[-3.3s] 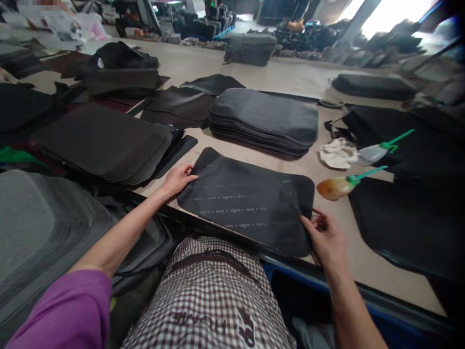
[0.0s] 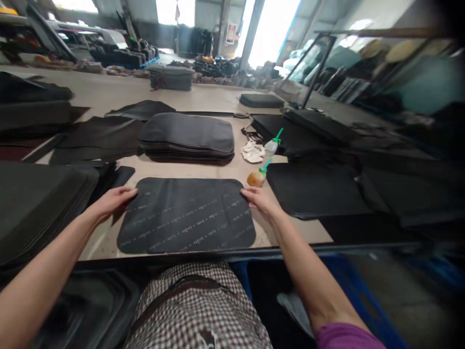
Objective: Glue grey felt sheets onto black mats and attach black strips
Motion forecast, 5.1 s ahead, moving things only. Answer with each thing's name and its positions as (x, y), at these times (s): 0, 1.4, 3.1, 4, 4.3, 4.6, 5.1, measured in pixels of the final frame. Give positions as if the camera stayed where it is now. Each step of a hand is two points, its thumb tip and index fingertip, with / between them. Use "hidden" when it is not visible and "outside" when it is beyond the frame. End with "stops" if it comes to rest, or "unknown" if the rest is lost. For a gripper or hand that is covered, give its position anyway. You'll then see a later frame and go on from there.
black sheet with printed lining: (187, 215) (189, 133) stops
plain black rounded mat: (33, 202) (33, 202) (163, 203) (182, 209) stops
amber glue bottle with green nozzle: (256, 178) (256, 178) (256, 178) (256, 178) (257, 177) (256, 173) (162, 210)
left hand: (144, 192)/(142, 196) (91, 152)/(82, 143) (107, 176)/(104, 170) (173, 228)/(183, 208) (172, 231)/(181, 209) (190, 230)/(195, 208) (194, 233)/(190, 212)

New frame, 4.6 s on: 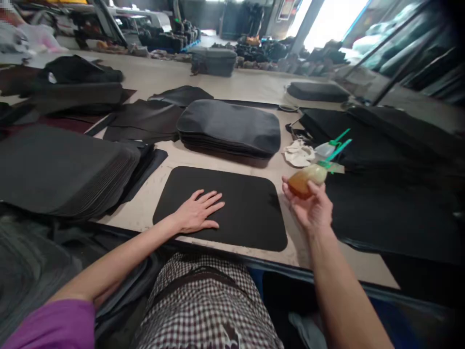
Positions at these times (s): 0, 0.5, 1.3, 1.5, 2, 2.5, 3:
amber glue bottle with green nozzle: (307, 180) (191, 203) (177, 183) (181, 174) (229, 174) (299, 195) (346, 273)
right hand: (305, 183)/(310, 174) (194, 209)/(200, 188) (183, 190)/(182, 174) (187, 181)/(184, 166) (234, 181)/(228, 166) (300, 204)/(299, 185) (343, 284)/(342, 254)

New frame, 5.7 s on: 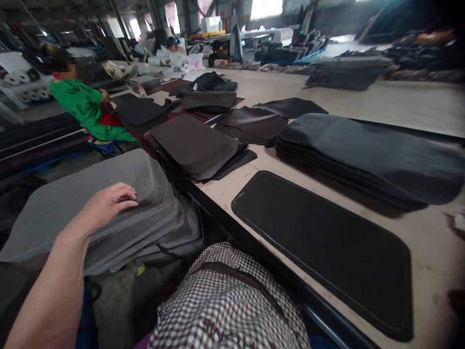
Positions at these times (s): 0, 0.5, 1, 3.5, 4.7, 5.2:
grey felt sheet: (80, 199) (80, 199) (116, 122) (303, 216) (311, 224) (315, 225)
left hand: (139, 201)/(136, 203) (110, 179)/(105, 186) (168, 149)/(166, 147) (257, 195)/(247, 186) (252, 198)/(252, 184) (282, 245)/(286, 240)

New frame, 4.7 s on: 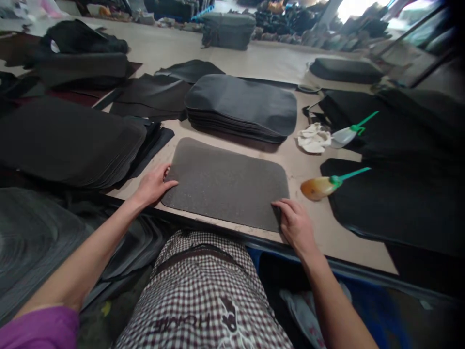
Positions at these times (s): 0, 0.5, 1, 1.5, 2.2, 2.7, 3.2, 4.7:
amber glue bottle with green nozzle: (318, 188) (318, 188) (318, 188) (318, 188) (318, 188) (318, 188) hidden (197, 158)
left hand: (177, 182)/(173, 167) (210, 216)/(214, 208) (203, 219)/(213, 215) (199, 224)/(207, 205) (210, 172)/(204, 155) (204, 190)/(204, 173) (193, 189)/(206, 184) (216, 193)/(214, 176)
right hand: (286, 213)/(273, 205) (261, 225)/(257, 214) (265, 230)/(257, 221) (274, 236)/(269, 218) (251, 181)/(258, 169) (320, 199)/(327, 200) unknown

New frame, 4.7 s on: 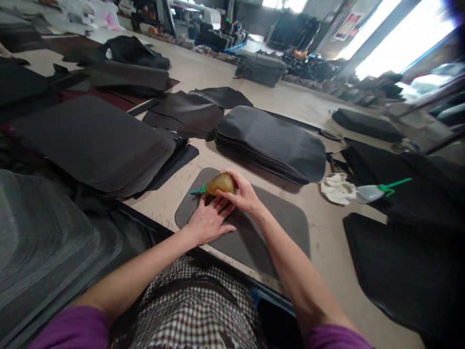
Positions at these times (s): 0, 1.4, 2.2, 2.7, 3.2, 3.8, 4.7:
amber glue bottle with green nozzle: (220, 184) hidden (279, 188) (346, 225) (302, 240) (215, 225) (370, 315)
left hand: (235, 228)/(234, 206) (236, 231)/(236, 205) (234, 229)/(236, 207) (233, 229)/(235, 207) (201, 200)/(204, 189) (183, 210)/(189, 201) (184, 210)/(189, 210)

